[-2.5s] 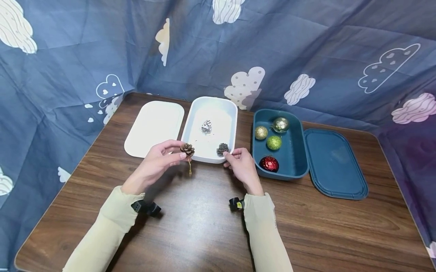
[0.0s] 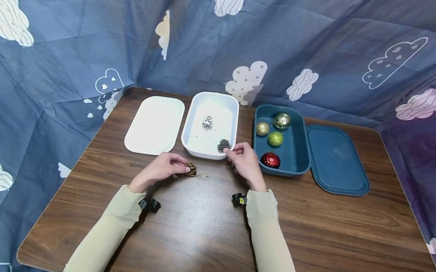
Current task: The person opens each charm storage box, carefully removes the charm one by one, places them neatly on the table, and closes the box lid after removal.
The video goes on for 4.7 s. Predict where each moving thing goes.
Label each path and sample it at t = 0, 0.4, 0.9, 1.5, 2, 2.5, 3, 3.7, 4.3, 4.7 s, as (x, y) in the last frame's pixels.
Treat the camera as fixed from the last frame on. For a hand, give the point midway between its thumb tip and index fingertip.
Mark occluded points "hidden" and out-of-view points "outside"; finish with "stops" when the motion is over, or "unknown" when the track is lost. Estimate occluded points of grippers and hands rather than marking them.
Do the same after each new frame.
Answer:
left hand: (195, 167) (195, 167) (195, 168) (189, 162) (184, 147) (197, 130) (208, 120) (216, 123) (217, 125) (217, 127)

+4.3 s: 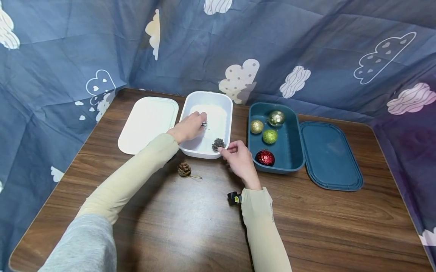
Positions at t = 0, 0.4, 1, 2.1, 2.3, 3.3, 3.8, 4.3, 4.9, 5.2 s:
white-tipped pine cone: (204, 123) (204, 126) (203, 127) (200, 123) (197, 121) (193, 119) (192, 124) (192, 133) (196, 142) (199, 148)
left hand: (211, 125) (211, 126) (210, 127) (209, 124) (207, 122) (201, 118) (198, 123) (200, 130) (204, 142) (206, 147)

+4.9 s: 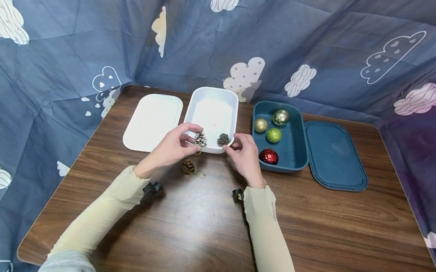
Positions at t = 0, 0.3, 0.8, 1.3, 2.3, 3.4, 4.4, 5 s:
white-tipped pine cone: (200, 140) (203, 146) (207, 152) (210, 158) (213, 170) stops
left hand: (209, 139) (211, 145) (214, 151) (217, 158) (221, 168) (220, 168) (220, 161) (222, 138)

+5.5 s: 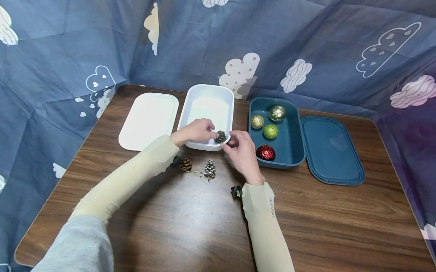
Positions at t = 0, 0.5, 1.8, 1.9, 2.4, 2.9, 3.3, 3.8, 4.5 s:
dark pine cone: (220, 137) (220, 137) (217, 130) (216, 128) (209, 121) (197, 115) (188, 118) (177, 124) (168, 143)
left hand: (223, 132) (226, 141) (223, 129) (222, 128) (216, 120) (204, 113) (195, 115) (183, 122) (174, 141)

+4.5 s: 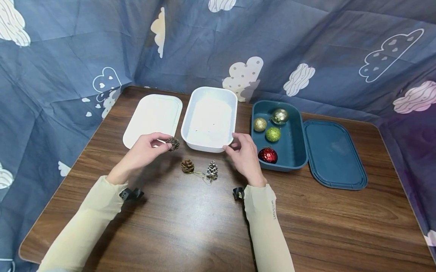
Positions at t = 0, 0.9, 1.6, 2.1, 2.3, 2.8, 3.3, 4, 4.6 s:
dark pine cone: (172, 144) (168, 162) stops
left hand: (178, 142) (173, 158) (173, 158) (173, 158) (173, 158) (172, 153) (176, 138) (189, 129) (191, 130)
right hand: (235, 140) (235, 140) (235, 140) (235, 140) (235, 140) (235, 140) (235, 140) (236, 141) (265, 137)

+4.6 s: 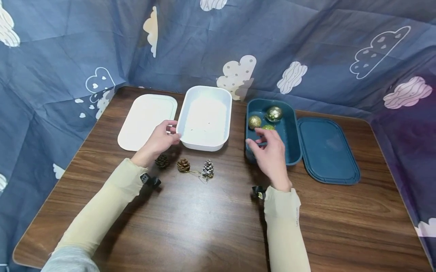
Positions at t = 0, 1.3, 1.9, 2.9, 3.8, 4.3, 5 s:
red ball ornament: (263, 153) (263, 153) (263, 153) hidden (268, 141) (260, 130) (246, 132)
left hand: (186, 129) (247, 133) (278, 147) (277, 155) (278, 140) (270, 130) (256, 132)
right hand: (259, 135) (311, 144) stops

